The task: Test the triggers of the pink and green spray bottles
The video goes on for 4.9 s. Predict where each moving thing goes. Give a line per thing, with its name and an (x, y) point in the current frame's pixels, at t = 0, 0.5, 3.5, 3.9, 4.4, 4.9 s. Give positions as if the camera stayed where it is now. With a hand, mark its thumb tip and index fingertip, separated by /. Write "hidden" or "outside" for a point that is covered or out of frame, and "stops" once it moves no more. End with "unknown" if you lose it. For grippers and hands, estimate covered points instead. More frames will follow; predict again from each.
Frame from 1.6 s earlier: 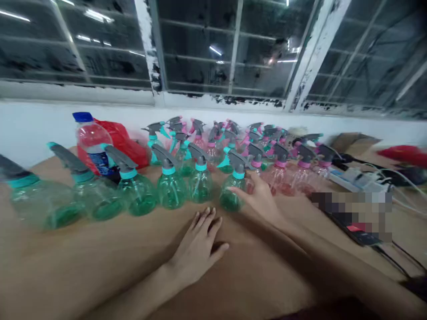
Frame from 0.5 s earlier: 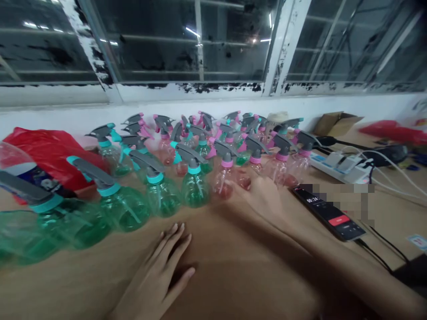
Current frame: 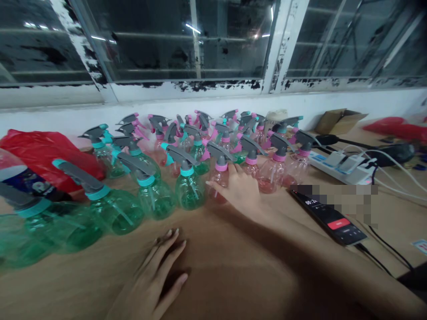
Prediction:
pink spray bottle: (221, 177) (237, 260) (196, 232) (196, 232) (197, 235) (191, 239)
left hand: (181, 273)/(183, 240) (235, 303)/(219, 233) (192, 271)/(190, 240) stops
right hand: (209, 181)/(226, 168) (222, 297)/(244, 253) (193, 217)/(171, 208) (191, 218)/(170, 206) (185, 221)/(179, 220) (181, 226)/(167, 209)

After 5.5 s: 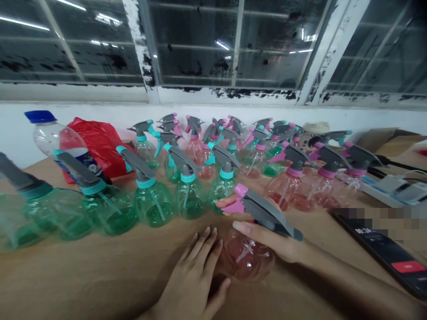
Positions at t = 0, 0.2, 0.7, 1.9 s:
right hand: (237, 227)/(224, 208) (236, 228)/(225, 210) (237, 225)/(223, 208) (241, 214)/(252, 228)

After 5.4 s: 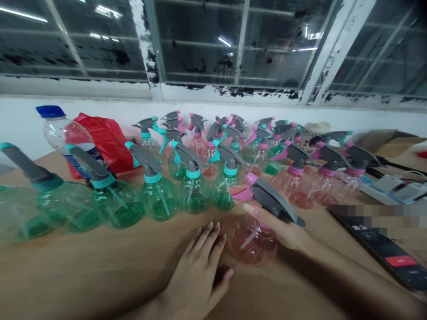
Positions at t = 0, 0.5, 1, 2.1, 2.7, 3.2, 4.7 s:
pink spray bottle: (255, 229) (259, 229) (262, 229) (259, 177) stops
pink spray bottle: (290, 181) (290, 181) (290, 181) (290, 181) (297, 195) (292, 272) hidden
left hand: (226, 270)/(226, 238) (226, 267)/(225, 238) (228, 260)/(228, 236) (257, 254)/(270, 243) (281, 242)/(286, 221) (281, 303)/(280, 246) (231, 303)/(227, 246)

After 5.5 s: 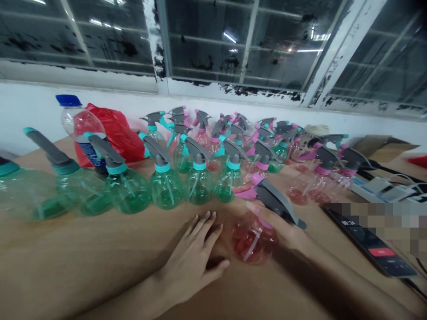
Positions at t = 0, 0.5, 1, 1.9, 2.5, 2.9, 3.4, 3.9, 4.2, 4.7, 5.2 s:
pink spray bottle: (257, 229) (249, 224) stops
right hand: (248, 205)/(241, 194) (239, 201)/(231, 189) (237, 201)/(230, 188) (239, 200)/(235, 189) (238, 202)/(236, 191) (239, 202)/(234, 190) (239, 198)/(242, 206) (240, 201)/(236, 194) (240, 201)/(237, 194) (240, 201)/(241, 197) (239, 199)/(239, 201)

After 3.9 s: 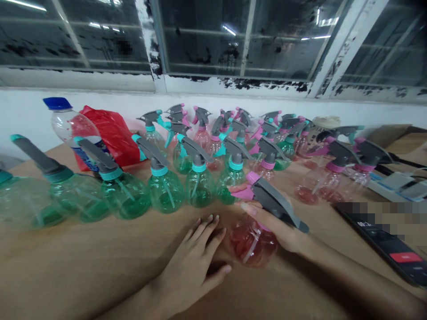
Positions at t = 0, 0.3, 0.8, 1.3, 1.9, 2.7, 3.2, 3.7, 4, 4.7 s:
right hand: (243, 207)/(239, 199) (243, 207)/(240, 199) (243, 207)/(244, 203) (242, 205)/(242, 206) (244, 209)/(236, 202) (245, 208)/(237, 197) (245, 208)/(237, 197) (243, 203)/(245, 207) (245, 206)/(240, 199) (240, 232)/(245, 224)

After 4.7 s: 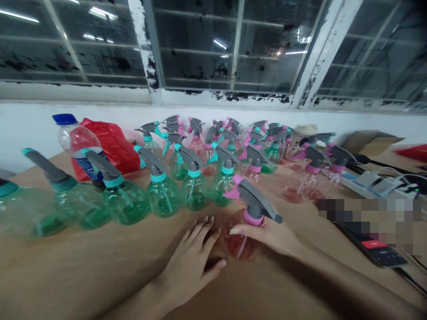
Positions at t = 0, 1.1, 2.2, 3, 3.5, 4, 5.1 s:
pink spray bottle: (247, 227) (277, 179) (274, 176) stops
pink spray bottle: (306, 180) (306, 180) (306, 180) (306, 180) (303, 175) (319, 204) (254, 247)
left hand: (222, 262)/(220, 232) (257, 248)/(267, 232) (258, 180)/(239, 169) (258, 206)/(242, 188) (272, 237)/(261, 219) (291, 248)/(281, 218) (251, 304)/(242, 226)
right hand: (232, 227)/(236, 221) (274, 176)/(280, 167) (272, 171)/(277, 162) (329, 182)/(323, 183) (306, 171)/(313, 167) (323, 201)/(330, 195) (248, 226)/(239, 218)

